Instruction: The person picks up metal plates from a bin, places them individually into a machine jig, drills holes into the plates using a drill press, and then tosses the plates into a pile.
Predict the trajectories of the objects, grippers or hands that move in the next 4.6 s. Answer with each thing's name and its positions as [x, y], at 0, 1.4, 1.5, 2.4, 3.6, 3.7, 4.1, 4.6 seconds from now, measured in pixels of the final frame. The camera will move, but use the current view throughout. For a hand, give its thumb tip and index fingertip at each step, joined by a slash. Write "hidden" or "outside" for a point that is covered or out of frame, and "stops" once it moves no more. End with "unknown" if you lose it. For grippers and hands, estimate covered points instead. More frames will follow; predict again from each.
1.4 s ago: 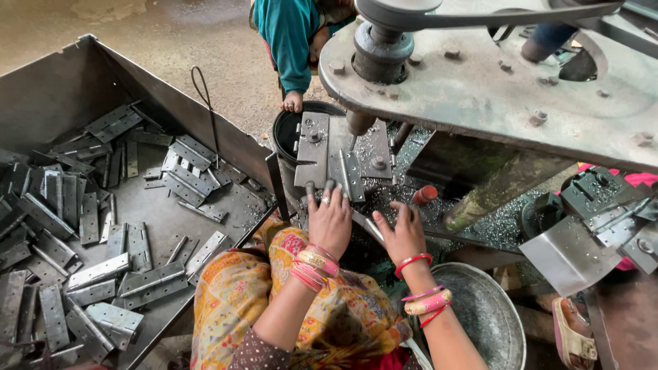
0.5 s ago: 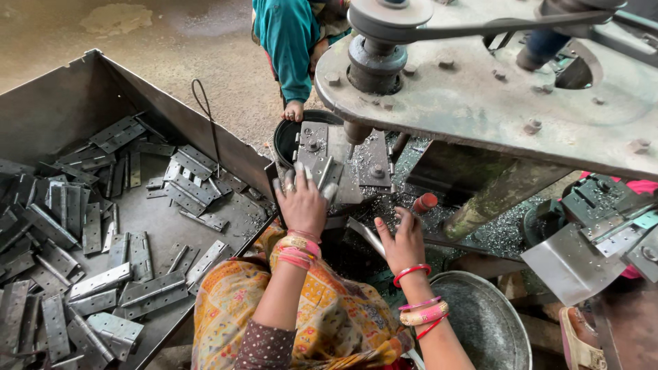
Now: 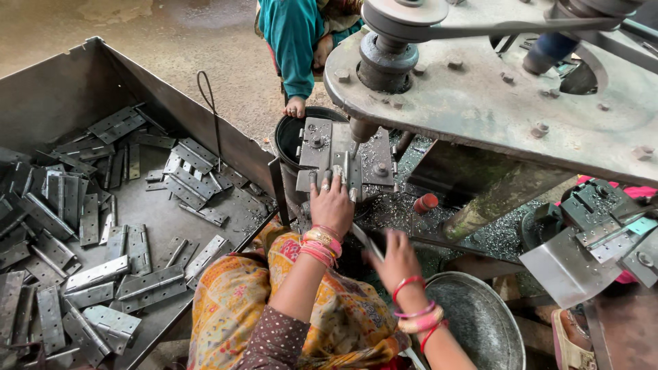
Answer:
steel hinge plate: [347, 173] [345, 146] [347, 152] [347, 137] stops
steel hinge plate: [110, 324] [110, 324] [110, 324] [131, 266] [345, 185] [345, 182] [346, 171] [346, 173]
metal drill press lever: [368, 244] [367, 247] [368, 244] [387, 233] [370, 240] [371, 237] [372, 235] [369, 250]
left hand: [348, 193]/[341, 182] [343, 188]/[342, 180] [342, 187]/[341, 181] [170, 255]/[158, 249] [347, 198]/[330, 182] [351, 205]/[339, 187] [349, 193]/[342, 182] [348, 196]/[342, 187]
right hand: [363, 259]/[388, 234] [363, 277]/[382, 271] [365, 266]/[384, 259] [384, 250]/[406, 254] [367, 263]/[386, 258] [367, 259]/[386, 256] [367, 254]/[386, 251] [368, 275]/[386, 267]

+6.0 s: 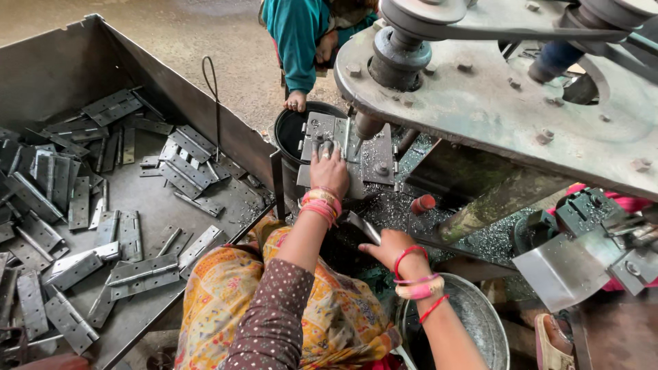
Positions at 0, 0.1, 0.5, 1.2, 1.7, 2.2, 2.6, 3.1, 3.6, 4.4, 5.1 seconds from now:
steel hinge plate: [347, 141] [347, 138] [346, 148] [349, 166] [351, 184] [349, 174] [346, 168] [346, 163] [350, 153] [353, 140] [353, 140]
metal drill press lever: [367, 229] [366, 240] [361, 230] [374, 238] [375, 240] [365, 255] [365, 235] [366, 243] [367, 249] [384, 226] [388, 230]
left hand: [342, 169]/[339, 163] [342, 166]/[339, 161] [339, 181]/[338, 176] [356, 179]/[356, 171] [350, 205]/[334, 192] [346, 193]/[342, 185] [342, 191]/[339, 180] [344, 189]/[341, 184] [344, 185]/[341, 176] [237, 216]/[225, 206] [134, 295]/[120, 286]
right hand: [364, 252]/[384, 252] [362, 264]/[381, 259] [370, 234]/[386, 230] [387, 219]/[405, 210] [380, 223]/[397, 216] [363, 268]/[385, 257] [361, 258]/[382, 249] [364, 265]/[383, 257] [362, 270]/[381, 263] [392, 240]/[406, 236] [394, 243]/[407, 238]

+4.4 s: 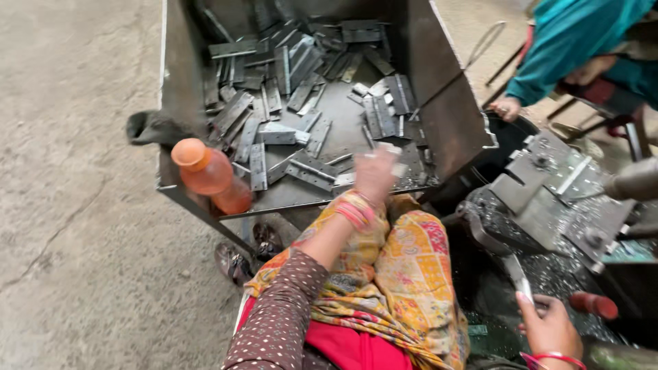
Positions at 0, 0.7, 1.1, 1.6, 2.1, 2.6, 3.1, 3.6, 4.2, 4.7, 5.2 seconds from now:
steel hinge plate: [258, 166] [273, 166] [316, 162] [463, 154] [560, 193] [577, 220] [578, 210] [560, 219] [571, 200] [591, 183] [592, 174]
metal drill press lever: [518, 277] [520, 285] [509, 281] [503, 286] [504, 284] [498, 279] [503, 279] [489, 281] [491, 278] [488, 281] [483, 284]
left hand: [396, 171]/[393, 156] [286, 175]/[282, 162] [309, 173]/[309, 166] [424, 152]/[426, 149] [501, 192]/[511, 183] [521, 243]/[514, 213] [524, 219]/[524, 207] [503, 233]/[507, 219] [517, 215]/[516, 203] [522, 210]/[520, 205] [528, 196]/[525, 195]
right hand: [521, 297]/[535, 304] [521, 301]/[535, 307] [506, 294]/[519, 302] [496, 294]/[510, 300] [499, 293]/[512, 299] [482, 295]/[506, 303] [483, 292]/[505, 301] [473, 298]/[493, 306] [474, 297]/[497, 306] [469, 301]/[490, 309] [464, 300]/[481, 312]

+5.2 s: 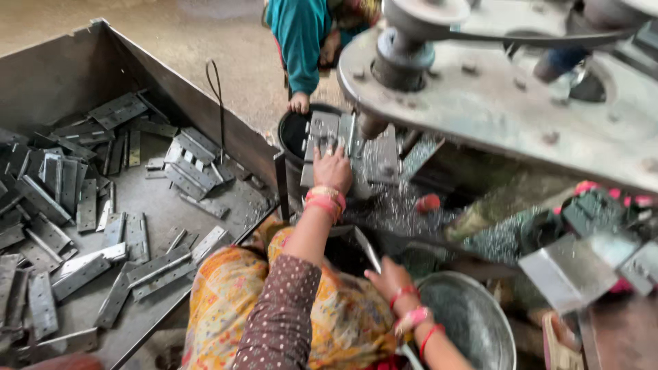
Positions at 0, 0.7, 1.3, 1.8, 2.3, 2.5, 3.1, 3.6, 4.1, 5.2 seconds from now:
steel hinge plate: [351, 137] [375, 210] [348, 168] [356, 172] [352, 173] [351, 177] [350, 161] [347, 151] [350, 141] [353, 137]
steel hinge plate: [160, 271] [160, 271] [160, 271] [160, 271] [160, 271] [160, 271] [160, 271] [160, 271] [160, 271] [181, 251]
metal drill press lever: [368, 250] [383, 242] [380, 234] [372, 245] [370, 236] [368, 259] [369, 255] [367, 248] [371, 235] [386, 245]
left hand: [345, 167]/[344, 167] [356, 210]/[355, 203] [338, 184]/[325, 167] [352, 190]/[347, 182] [349, 198]/[343, 187] [346, 197]/[340, 187] [349, 183]/[342, 175] [348, 180]/[343, 174] [346, 173]/[343, 167] [179, 265]/[177, 265]
right hand: [363, 273]/[381, 270] [395, 216]/[414, 206] [391, 219]/[405, 214] [368, 257]/[387, 245] [368, 258]/[384, 252] [367, 277]/[383, 270] [368, 272]/[384, 269] [364, 273]/[381, 267] [367, 259]/[388, 256] [383, 260]/[399, 264]

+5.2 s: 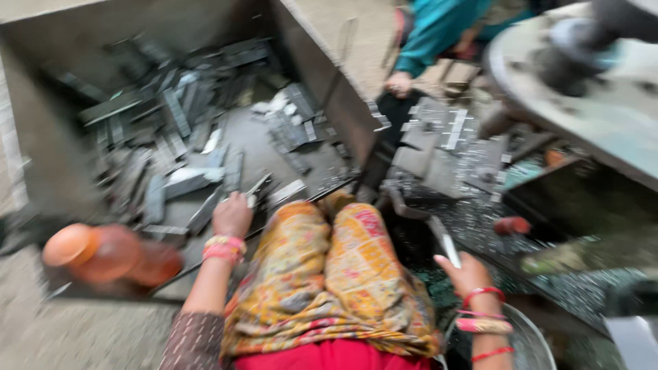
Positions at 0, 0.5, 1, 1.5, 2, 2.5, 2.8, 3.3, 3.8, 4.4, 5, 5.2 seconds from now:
steel hinge plate: [257, 188] [446, 152] [447, 171] [444, 165] [446, 148] [442, 156] [444, 150] [449, 140] [452, 126] [466, 196] [433, 156] [443, 168]
metal drill press lever: [445, 243] [434, 235] [437, 230] [425, 244] [438, 235] [426, 250] [433, 233] [430, 241] [429, 243] [456, 240] [449, 229] [448, 234]
left hand: [247, 201]/[245, 201] [420, 179]/[421, 158] [422, 197]/[421, 183] [421, 194]/[419, 181] [430, 174]/[426, 160] [426, 177]/[421, 161] [427, 176]/[423, 162] [430, 169]/[428, 159] [430, 155]/[427, 153] [433, 202]/[439, 193] [419, 174]/[405, 153] [432, 187]/[426, 168]
right hand: [438, 256]/[451, 266] [428, 252]/[444, 258] [428, 246]/[449, 251] [417, 267]/[436, 266] [428, 260]/[448, 264] [419, 269]/[438, 271] [426, 252]/[447, 256] [422, 261]/[442, 263] [419, 267]/[439, 269] [481, 214]/[504, 210] [474, 217]/[490, 214] [466, 217]/[480, 217]

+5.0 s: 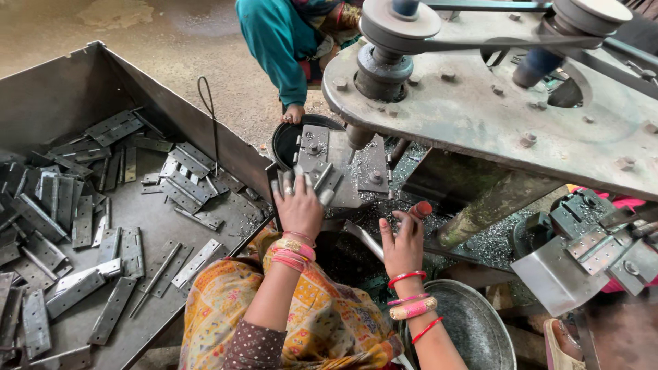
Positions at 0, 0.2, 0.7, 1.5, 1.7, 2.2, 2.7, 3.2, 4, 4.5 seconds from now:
steel hinge plate: [326, 180] [339, 188] [336, 177] [337, 161] [337, 157] [336, 154] [338, 147] stops
steel hinge plate: [112, 310] [112, 310] [112, 310] [112, 310] [112, 310] [112, 310] [112, 310] [112, 310] [103, 289] [298, 181]
metal drill press lever: [366, 239] [368, 244] [361, 253] [362, 237] [361, 250] [360, 252] [361, 242] [385, 244] [378, 231] [363, 239]
left hand: [328, 196]/[310, 181] [342, 205]/[333, 189] [337, 201]/[333, 195] [338, 191]/[335, 186] [339, 183]/[336, 179] [337, 191]/[335, 185] [337, 178]/[335, 174] [299, 202]/[298, 185] [132, 287]/[121, 283] [293, 191]/[297, 176]
right hand: [382, 222]/[396, 214] [376, 224]/[389, 219] [360, 281]/[377, 270] [359, 263]/[381, 258] [358, 269]/[379, 267] [360, 277]/[378, 269] [362, 268]/[381, 264] [382, 255]/[399, 254] [388, 240]/[399, 235] [372, 248]/[382, 245]

